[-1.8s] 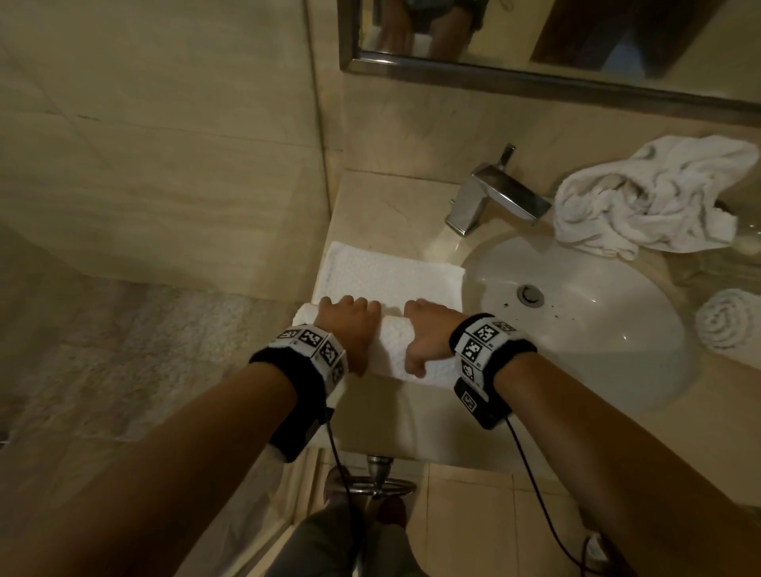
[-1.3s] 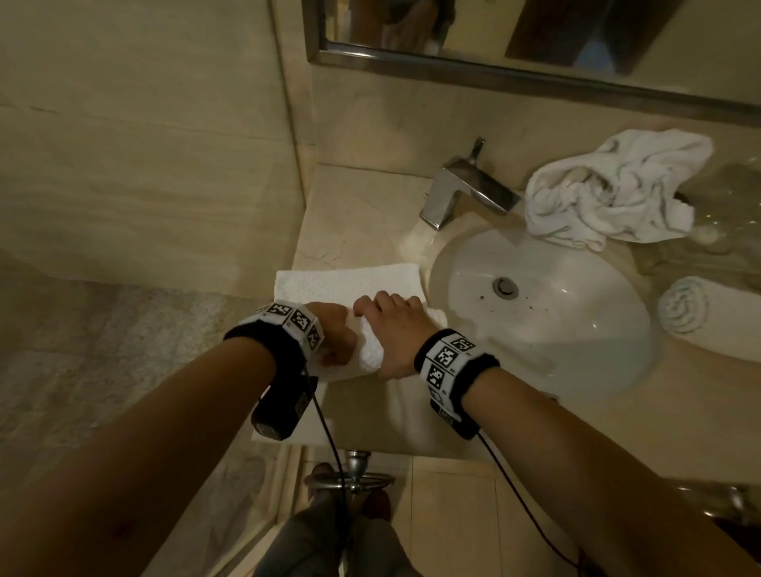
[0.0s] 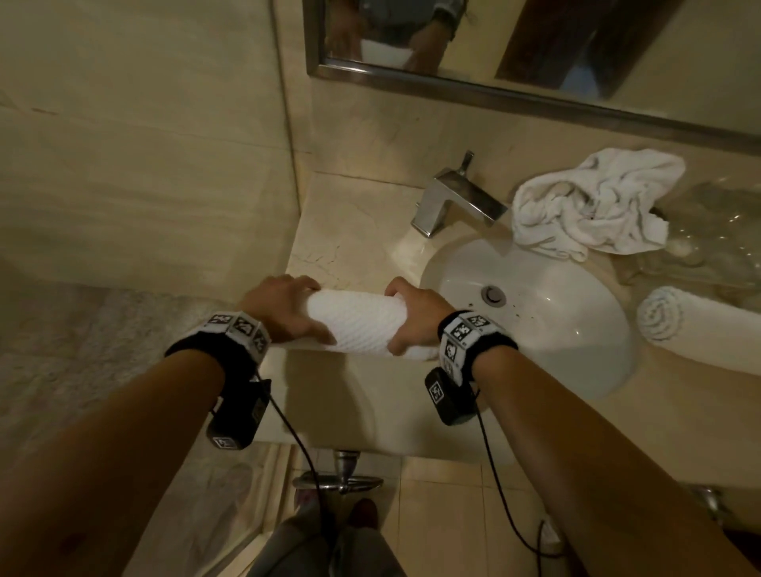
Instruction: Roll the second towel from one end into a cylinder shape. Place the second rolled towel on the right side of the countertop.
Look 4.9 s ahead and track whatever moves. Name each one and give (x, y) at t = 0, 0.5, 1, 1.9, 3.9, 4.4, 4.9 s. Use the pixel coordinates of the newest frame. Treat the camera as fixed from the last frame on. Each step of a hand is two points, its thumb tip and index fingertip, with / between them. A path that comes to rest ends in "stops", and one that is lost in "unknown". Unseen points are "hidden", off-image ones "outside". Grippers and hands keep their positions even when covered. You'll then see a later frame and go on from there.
white textured towel roll: (357, 321) (355, 309) (370, 324) (736, 369) (718, 391) stops
white embossed towel: (594, 205) (594, 205) (594, 205) (594, 205) (610, 167) (626, 141) (370, 378)
left hand: (340, 338)/(323, 289) (312, 271)/(288, 283) (324, 292)/(321, 300) (711, 321)/(655, 333) (588, 148)/(597, 164) (565, 123)/(580, 139) (292, 292)/(316, 333)
right hand: (388, 353)/(386, 301) (392, 305)/(412, 305) (407, 287)/(402, 305) outside/(754, 354) (658, 141)/(638, 149) (708, 120)/(633, 122) (429, 264)/(419, 331)

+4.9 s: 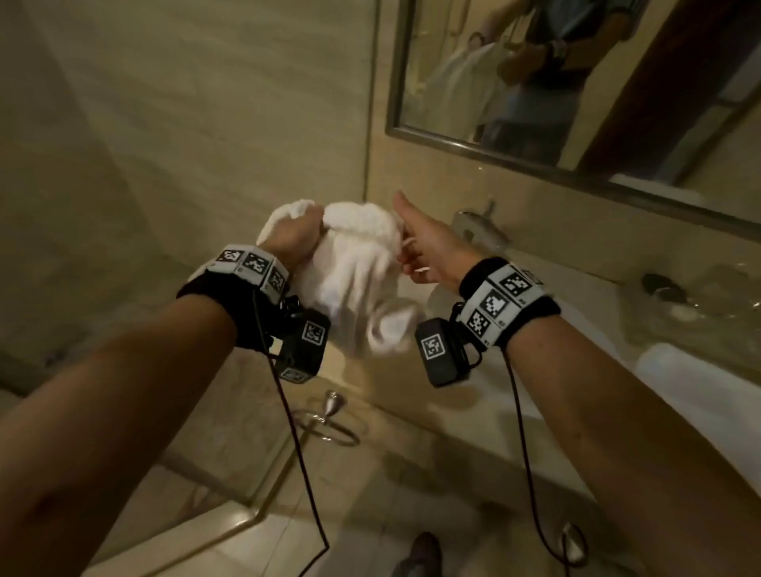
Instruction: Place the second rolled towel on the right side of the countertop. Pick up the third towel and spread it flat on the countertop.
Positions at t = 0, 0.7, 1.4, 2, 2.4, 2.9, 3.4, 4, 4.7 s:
white embossed towel: (351, 274) (213, 370) (239, 395) (252, 402) (279, 383) (279, 368) (299, 339) (350, 324) (348, 323)
left hand: (320, 205)/(324, 223) (214, 228)/(219, 240) (249, 258)/(266, 266) (283, 304)/(281, 278) (268, 262)/(271, 251) (284, 285)/(258, 260) (243, 215)/(243, 203) (314, 218)/(313, 218) (324, 254)/(330, 245)
right hand: (391, 193)/(384, 243) (272, 325)/(265, 323) (273, 338)/(275, 276) (292, 307)/(294, 281) (313, 351)/(331, 335) (406, 322)/(400, 329) (402, 294)/(402, 303) (417, 250)/(423, 265) (405, 249)/(409, 260)

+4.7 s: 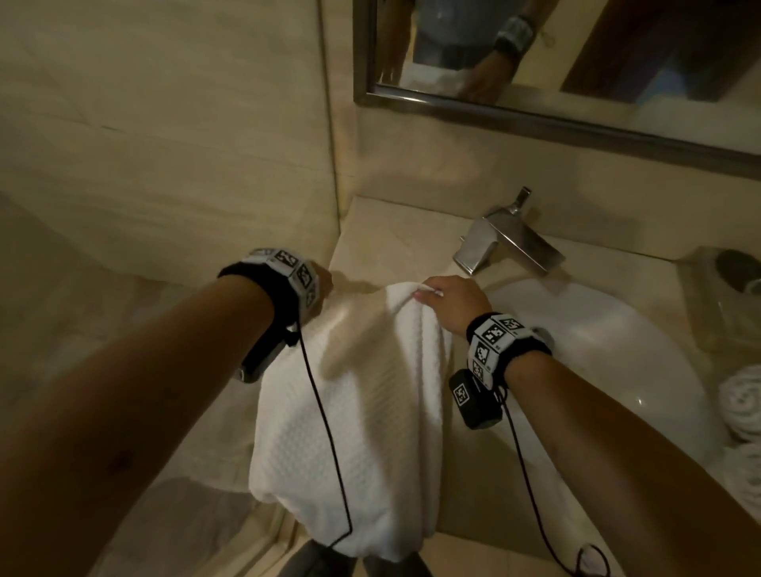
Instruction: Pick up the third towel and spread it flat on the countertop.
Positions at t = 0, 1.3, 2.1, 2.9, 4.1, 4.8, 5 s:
white embossed towel: (357, 410) (367, 349) (375, 333) (383, 373) (378, 398) (382, 394) (382, 388)
left hand: (303, 318)/(307, 295) (333, 210)/(328, 201) (382, 232)/(367, 206) (382, 385)/(388, 347) (389, 402)/(390, 364) (372, 409)/(403, 379) (390, 367)/(395, 332)
right hand: (417, 292)/(424, 303) (454, 242)/(449, 241) (430, 232)/(441, 226) (424, 367)/(439, 351) (406, 545)/(435, 540) (455, 465)/(469, 488) (462, 402)/(465, 418)

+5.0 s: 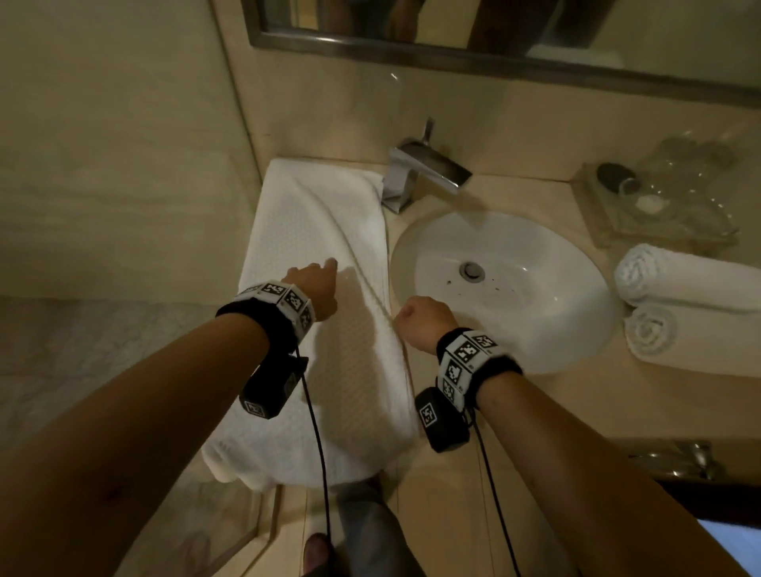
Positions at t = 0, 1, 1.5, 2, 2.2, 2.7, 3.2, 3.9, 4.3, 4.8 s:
white embossed towel: (327, 321) (319, 270) (318, 261) (316, 260) (315, 257) (310, 262) (306, 267) (303, 269) stops
left hand: (332, 301)/(332, 270) (281, 170)/(274, 155) (278, 168)/(272, 148) (276, 159)/(269, 164) (284, 148)/(279, 145) (273, 151)/(268, 154) (293, 159)/(267, 154) (277, 148)/(268, 135) (273, 168)/(255, 162) (295, 125)/(286, 120)
right hand: (403, 317)/(408, 331) (354, 173)/(360, 178) (368, 170)/(386, 161) (334, 166)/(343, 151) (299, 193)/(311, 169) (311, 187)/(324, 162) (272, 195)/(273, 178) (279, 193)/(278, 170) (281, 194)/(284, 178) (293, 193)/(303, 179)

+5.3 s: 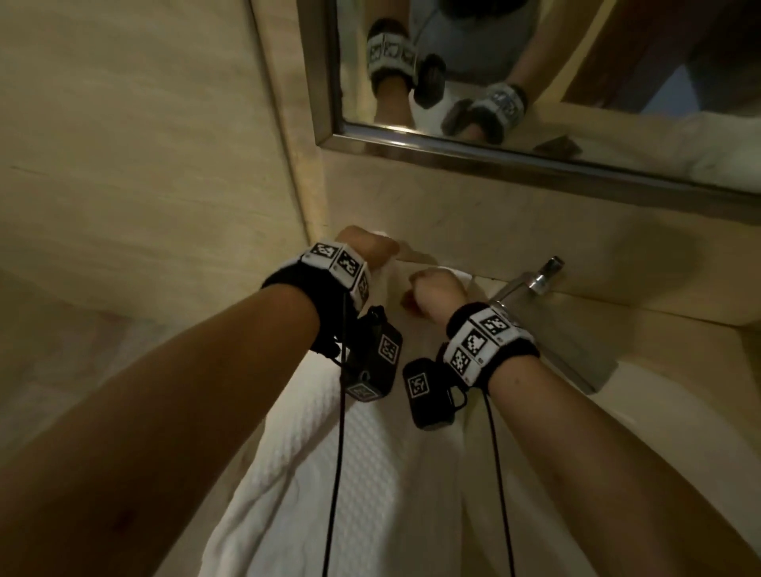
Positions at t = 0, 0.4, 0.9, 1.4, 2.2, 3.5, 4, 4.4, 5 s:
white embossed towel: (363, 428) (367, 419) (368, 415) (363, 414) (370, 399) (368, 399) (369, 405) (369, 395) (372, 394)
left hand: (400, 243)/(391, 255) (380, 270)/(387, 285) (363, 283)/(372, 256) (345, 264)/(344, 247) (337, 250)/(334, 233) (331, 261)/(326, 245) (332, 261)/(328, 246) (331, 209)/(328, 211) (335, 234)/(337, 234)
right hand: (406, 281)/(400, 285) (398, 274)/(400, 288) (426, 295)/(434, 289) (456, 272)/(457, 269) (447, 284)/(451, 286) (438, 277)/(445, 270) (450, 283)/(448, 276) (457, 280)/(450, 282) (456, 274)/(454, 275)

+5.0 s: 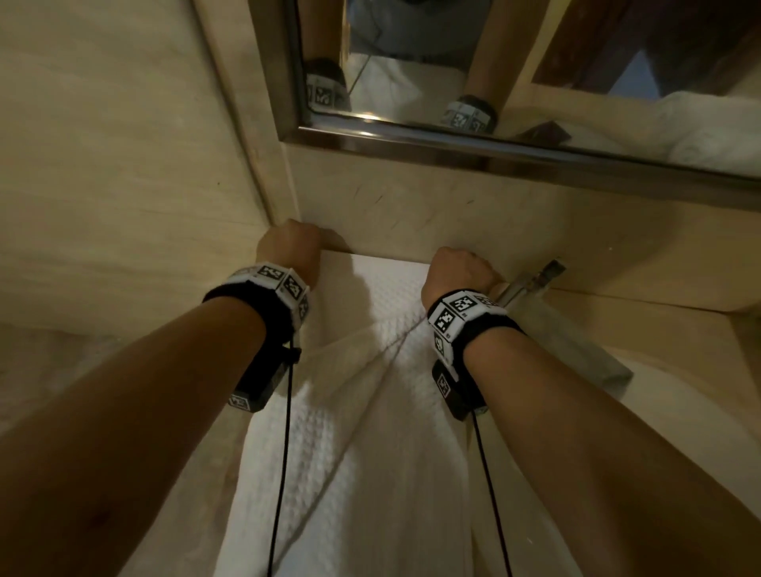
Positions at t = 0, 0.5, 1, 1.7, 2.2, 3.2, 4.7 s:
white embossed towel: (363, 416) (357, 456) (338, 544) outside outside outside outside
left hand: (309, 241)/(311, 239) (302, 318)/(276, 286) (260, 475)/(238, 477) outside outside outside outside
right hand: (446, 277)/(442, 277) (371, 286)/(386, 264) (336, 416)/(325, 361) (374, 509)/(393, 441) outside outside outside

